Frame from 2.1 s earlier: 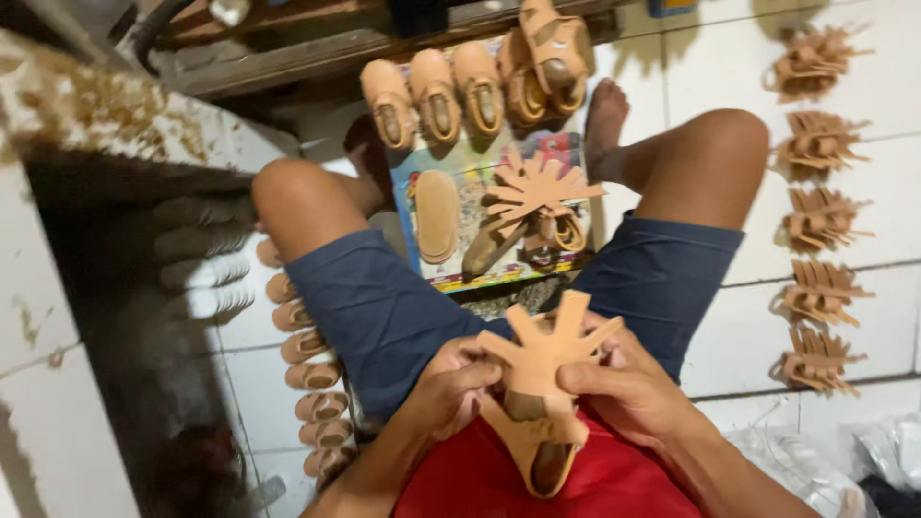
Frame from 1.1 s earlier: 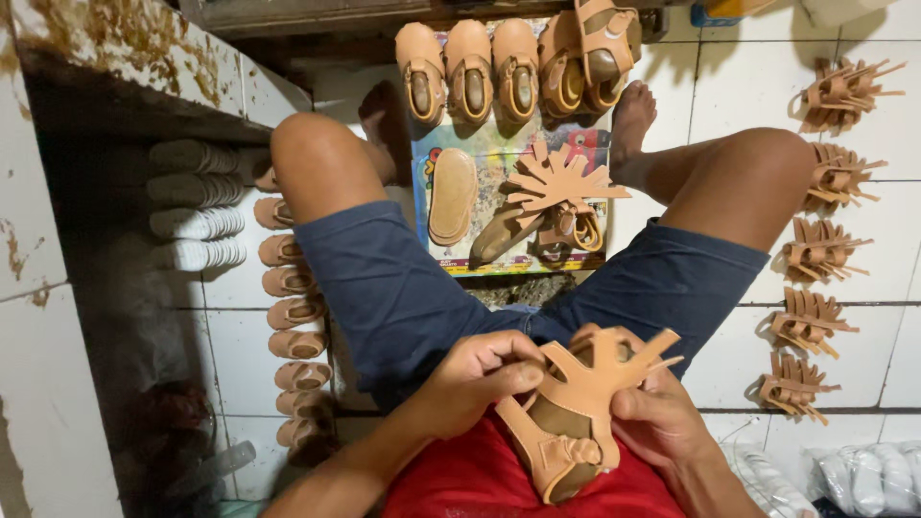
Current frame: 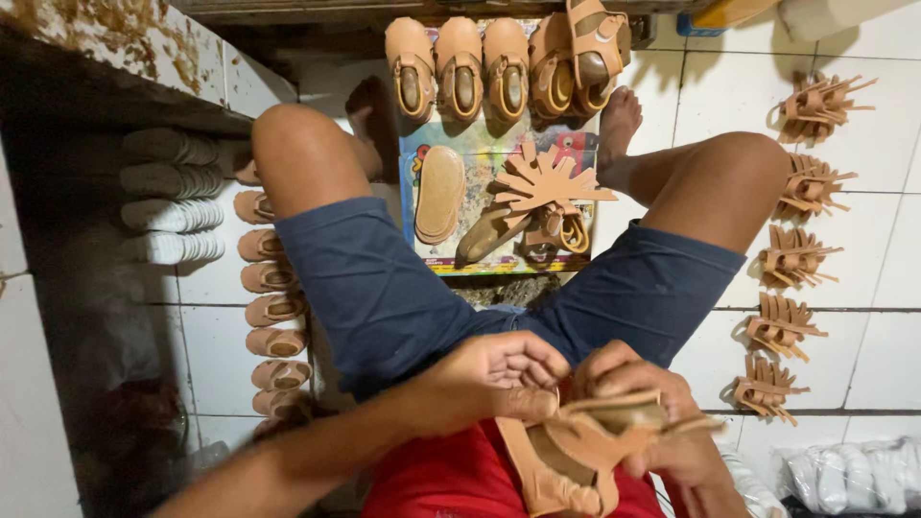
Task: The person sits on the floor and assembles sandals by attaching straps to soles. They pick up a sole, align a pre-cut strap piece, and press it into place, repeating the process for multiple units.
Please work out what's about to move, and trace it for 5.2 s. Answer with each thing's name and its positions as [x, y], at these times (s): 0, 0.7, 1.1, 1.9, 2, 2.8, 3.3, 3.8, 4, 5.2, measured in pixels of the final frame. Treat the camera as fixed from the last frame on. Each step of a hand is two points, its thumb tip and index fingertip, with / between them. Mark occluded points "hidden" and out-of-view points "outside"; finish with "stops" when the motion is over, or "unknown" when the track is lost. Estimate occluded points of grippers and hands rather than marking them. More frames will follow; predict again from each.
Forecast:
tan strappy sandal on a shoe last: [580, 443] [517, 410] [524, 416] [532, 420] [529, 421] [530, 421] [532, 436] [550, 480] [542, 484] [490, 416]
left hand: [547, 408]/[567, 380] [519, 401]/[503, 335] [521, 392]/[512, 351] [537, 416]/[514, 346] [534, 417]/[517, 358] [528, 423]/[515, 369] [528, 444]/[519, 378] [508, 494]/[517, 444] [507, 503]/[522, 467] [463, 401]/[463, 352]
right hand: [636, 465]/[599, 394] [530, 413]/[515, 299] [564, 380]/[540, 314] [537, 336]/[544, 350] [536, 340]/[544, 350] [559, 357]/[561, 336] [574, 389]/[554, 365] [597, 493]/[578, 462] [572, 490]/[560, 458] [526, 358]/[516, 357]

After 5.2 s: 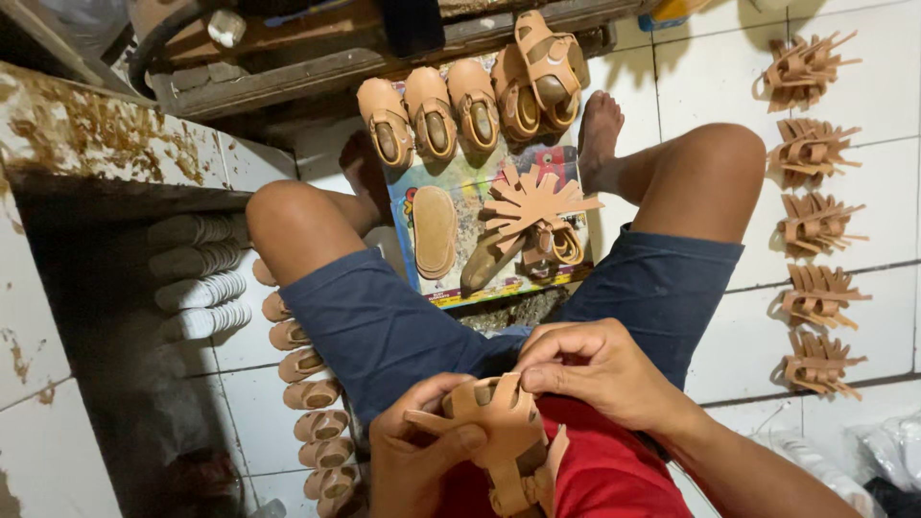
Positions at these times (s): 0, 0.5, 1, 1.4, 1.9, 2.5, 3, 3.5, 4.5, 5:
tan strappy sandal on a shoe last: [507, 443] [507, 447] [516, 461] [523, 470] [529, 446] [527, 450] [536, 474] [545, 450] [594, 458] [555, 468]
left hand: [477, 432]/[472, 383] [474, 438]/[466, 388] [485, 457]/[483, 412] [501, 460]/[500, 413] [516, 434]/[511, 384] [520, 445]/[515, 395] [527, 498]/[522, 422] [547, 442]/[515, 332] [576, 415]/[624, 336] [530, 415]/[536, 420]
right hand: [531, 380]/[523, 380] [534, 381]/[526, 386] [525, 400]/[516, 398] [544, 424]/[441, 372] [561, 375]/[553, 370] [544, 379]/[547, 392] [567, 439]/[528, 396] [577, 398]/[547, 311] [645, 451]/[609, 371] [594, 464]/[573, 326]

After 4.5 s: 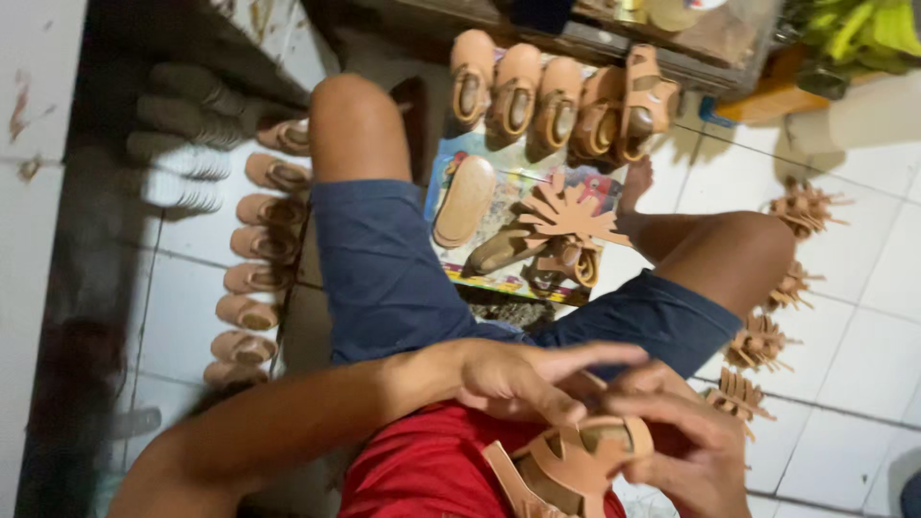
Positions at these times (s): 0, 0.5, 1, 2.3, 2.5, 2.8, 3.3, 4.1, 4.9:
tan strappy sandal on a shoe last: [573, 468] [547, 462] [555, 500] [537, 252] [548, 258] [538, 275] [541, 271] [531, 274] [558, 237]
left hand: [582, 421]/[633, 369] [551, 404]/[549, 412] [559, 465]/[617, 431] [523, 246]/[532, 225] [534, 249]/[541, 232] [519, 276]/[522, 238] [548, 315]/[541, 255] [509, 272]/[520, 236] [556, 273]/[547, 224]
right hand: [625, 477]/[613, 394] [576, 472]/[599, 341] outside/[641, 384] [551, 311]/[595, 266] [568, 305]/[608, 263] [556, 333]/[602, 290] [552, 326]/[597, 280] [547, 335]/[587, 291] [591, 285]/[619, 245]

